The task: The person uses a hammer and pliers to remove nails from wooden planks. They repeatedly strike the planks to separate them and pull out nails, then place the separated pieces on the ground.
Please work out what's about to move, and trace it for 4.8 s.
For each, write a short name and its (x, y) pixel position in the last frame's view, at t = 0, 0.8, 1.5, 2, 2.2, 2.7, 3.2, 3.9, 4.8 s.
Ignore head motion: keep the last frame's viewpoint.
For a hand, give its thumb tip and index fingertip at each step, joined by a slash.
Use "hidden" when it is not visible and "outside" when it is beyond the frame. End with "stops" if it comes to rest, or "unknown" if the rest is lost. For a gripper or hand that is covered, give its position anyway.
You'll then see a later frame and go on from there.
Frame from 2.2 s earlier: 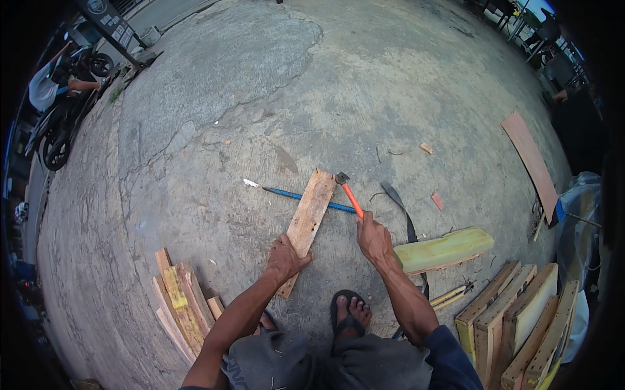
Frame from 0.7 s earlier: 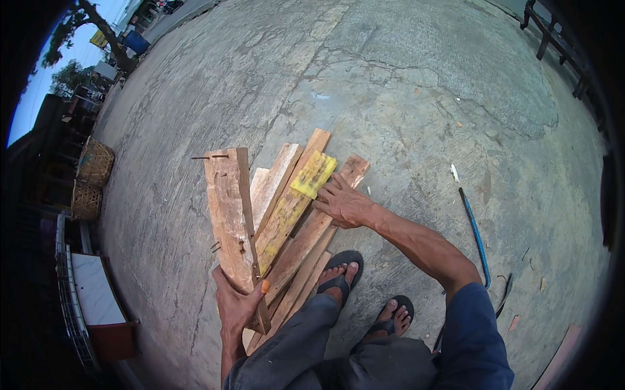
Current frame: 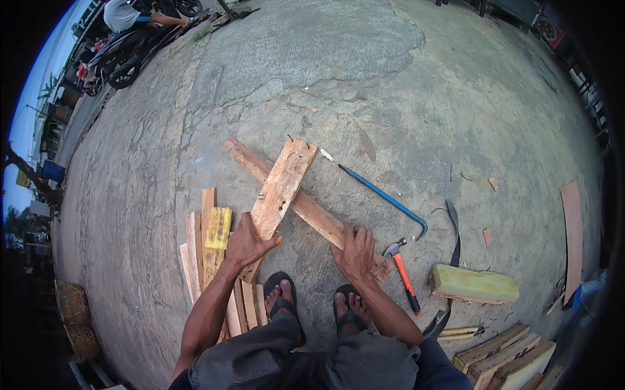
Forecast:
orange-handled claw hammer: (402, 272) (406, 267) (339, 203) (304, 152) (318, 186) (321, 153) (310, 152) (312, 178) (280, 213)
pale wooden plank with nails: (273, 203) (271, 232) (277, 230) (274, 234) (277, 231) (273, 228) (280, 229) (278, 228) (276, 235)
long reddish-brown wooden batten: (305, 207) (286, 207) stops
left hand: (279, 243)/(250, 222) (276, 264)/(251, 246) (281, 261)/(257, 244) (283, 265)/(259, 248) (282, 257)/(258, 240) (280, 261)/(257, 244) (285, 259)/(263, 241) (282, 258)/(260, 239) (291, 250)/(267, 233)
right hand: (335, 247)/(349, 224) (410, 281)/(416, 272) (352, 221)/(359, 207) (323, 190)/(329, 185) (333, 195)/(344, 196) (330, 196)/(338, 195) (320, 173)/(330, 177) (327, 188)/(338, 189) (303, 230)/(313, 227)

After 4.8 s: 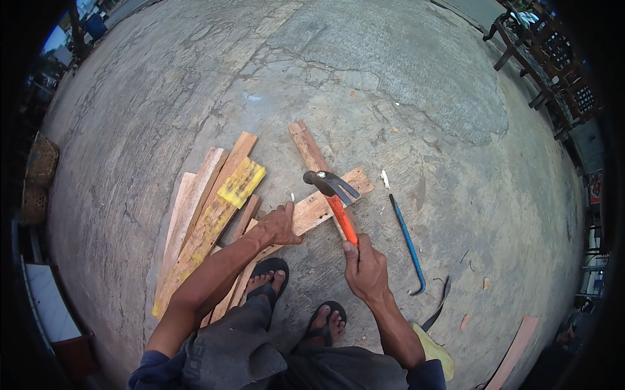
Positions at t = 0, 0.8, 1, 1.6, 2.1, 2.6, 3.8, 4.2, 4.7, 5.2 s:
orange-handled claw hammer: (344, 221) (341, 219) (360, 213) (364, 215) (348, 222) (390, 242) (372, 265) (372, 235) (370, 225) (427, 267)
pale wooden plank with nails: (297, 219) (301, 221) (293, 221) (294, 215) (300, 224) (273, 211) (304, 206) (308, 206) stops
left hand: (304, 243)/(287, 212) (305, 246)/(292, 211) (304, 245)/(291, 212) (303, 237)/(291, 205) (308, 239)/(290, 207) (295, 224)/(295, 227) (318, 214)/(306, 182) (326, 228)/(321, 181) (319, 227)/(318, 188) (317, 224)/(315, 185)
right hand: (346, 244)/(354, 244) (346, 238)/(355, 234) (342, 236)/(350, 232) (346, 235)/(351, 236) (347, 239)/(354, 245) (377, 260)/(375, 268) (361, 278)/(367, 281) (364, 250)/(367, 254) (368, 245)/(369, 252) (389, 257)/(384, 260)

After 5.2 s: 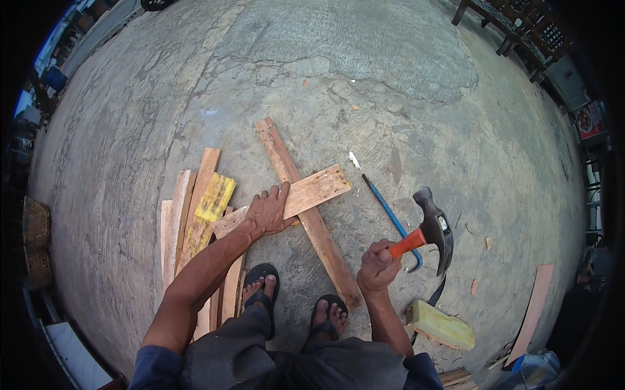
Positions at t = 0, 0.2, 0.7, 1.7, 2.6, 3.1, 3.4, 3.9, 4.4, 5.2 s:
orange-handled claw hammer: (410, 243) (343, 215) (401, 231) (345, 206) (358, 212) (366, 214) (380, 217) (422, 189) (365, 195) (364, 214)
pale wooden plank with nails: (283, 203) (281, 204) (285, 202) (284, 202) (265, 224) (287, 214) (285, 216) (285, 212) (286, 211) (280, 214)
left hand: (294, 222)/(283, 184) (293, 221)/(284, 183) (297, 223)/(289, 184) (298, 224)/(290, 184) (283, 240)/(265, 199) (304, 233)/(287, 191) (300, 233)/(286, 194) (297, 231)/(282, 193) stops
right hand: (366, 241)/(364, 245) (346, 239)/(352, 245) (359, 222)/(361, 226) (343, 218)/(347, 223) (354, 232)/(355, 242) (359, 236)/(359, 243) (371, 244)/(369, 249) (397, 216)/(388, 223) (366, 203)/(377, 218) (377, 218)/(384, 226)

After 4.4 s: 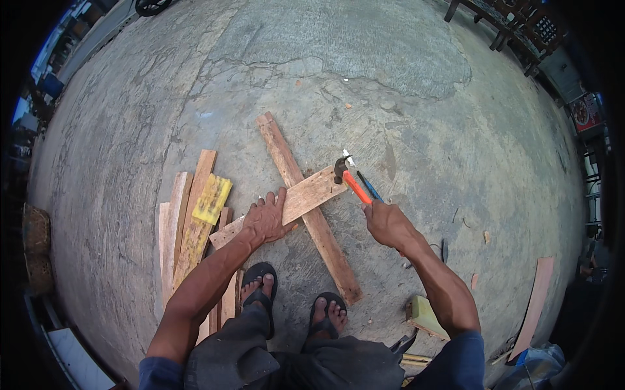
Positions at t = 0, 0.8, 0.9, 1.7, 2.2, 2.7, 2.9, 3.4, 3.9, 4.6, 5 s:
orange-handled claw hammer: (358, 190) (357, 209) (357, 194) (359, 199) (368, 202) (379, 243) (361, 202) (390, 202) (346, 189) (362, 208) (387, 273)
left hand: (293, 226)/(278, 189) (291, 230)/(276, 192) (291, 231)/(276, 193) (293, 232)/(282, 193) (286, 235)/(275, 196) (290, 232)/(281, 193) (287, 233)/(276, 193) (289, 231)/(278, 192) (289, 229)/(279, 189) (291, 227)/(282, 186) (259, 199)/(299, 203)
right hand: (359, 199)/(372, 213) (371, 213)/(379, 221) (371, 201)/(378, 209) (373, 196)/(382, 197) (364, 232)/(366, 231) (358, 243)/(361, 241) (360, 226)/(362, 233) (362, 212)/(365, 215) (345, 212)/(350, 218) (358, 224)/(360, 232) (390, 277)/(396, 276)

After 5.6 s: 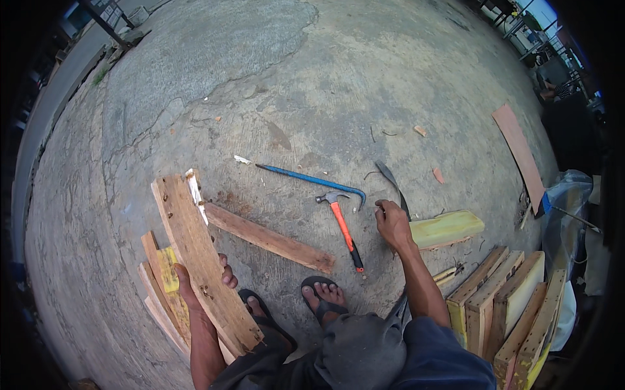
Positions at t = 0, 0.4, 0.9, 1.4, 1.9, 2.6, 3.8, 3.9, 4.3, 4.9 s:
orange-handled claw hammer: (344, 229) (344, 229) (344, 229) (353, 234) (374, 255) stops
pale wooden plank with nails: (203, 263) (262, 247) (297, 248) (257, 245) (258, 241) (266, 234) (275, 250) stops
yellow-handled pliers: (446, 276) (446, 276) (446, 276) (446, 276) (443, 276) (377, 249) (353, 236) (354, 236) (355, 236) (342, 235)
left hand: (171, 265)/(211, 246) (230, 237)/(277, 235) (277, 229)/(311, 241) (263, 253)/(259, 227) (264, 244)/(262, 226) (274, 247)/(266, 216) (280, 262)/(272, 229) (280, 262)/(274, 231) (282, 254)/(274, 230) (284, 255)/(268, 226)
right hand: (377, 209)/(379, 204) (372, 271)/(373, 269) (363, 270)/(371, 259) (352, 255)/(356, 247) (433, 273)/(438, 277) (365, 268)/(364, 252) (351, 249)/(345, 216) (353, 249)/(346, 216) (352, 248)/(343, 215) (344, 250)/(339, 220)

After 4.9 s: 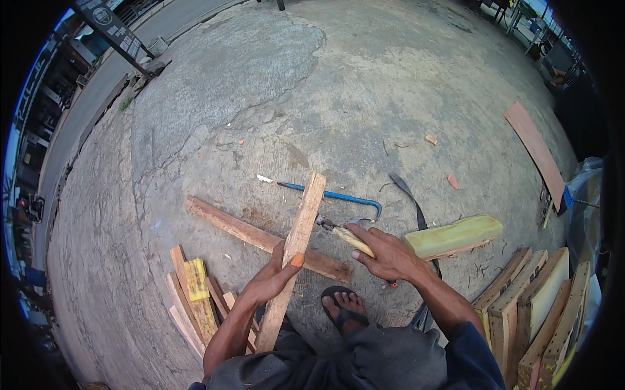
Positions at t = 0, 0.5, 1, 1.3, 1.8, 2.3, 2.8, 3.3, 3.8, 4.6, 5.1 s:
pale wooden plank with nails: (294, 256) (304, 230) (301, 240) (288, 229) (282, 229) (311, 246) (305, 249) (325, 235) (335, 237) (311, 227) (302, 241)
yellow-handled pliers: (350, 238) (343, 217) (356, 214) (372, 227) (451, 277) (390, 228) (381, 229) (367, 212) (366, 212) (355, 241) (342, 240)
left hand: (300, 262)/(287, 238) (311, 269)/(293, 238) (306, 271)/(288, 240) (281, 256)/(274, 234) (263, 265)/(282, 251) (298, 291)/(295, 247) (297, 291)/(291, 248) (326, 275)/(308, 238) (332, 262)/(325, 244) (291, 234)/(318, 244) (308, 281)/(308, 259)
right hand: (356, 255)/(351, 228) (338, 239)/(347, 231) (354, 234)/(358, 216) (377, 241)/(384, 224) (448, 274)/(446, 268) (395, 252)/(394, 214) (380, 249)/(383, 229) (355, 231)/(364, 215) (353, 228)/(364, 213) (381, 260)/(364, 228) (371, 243)/(370, 225)

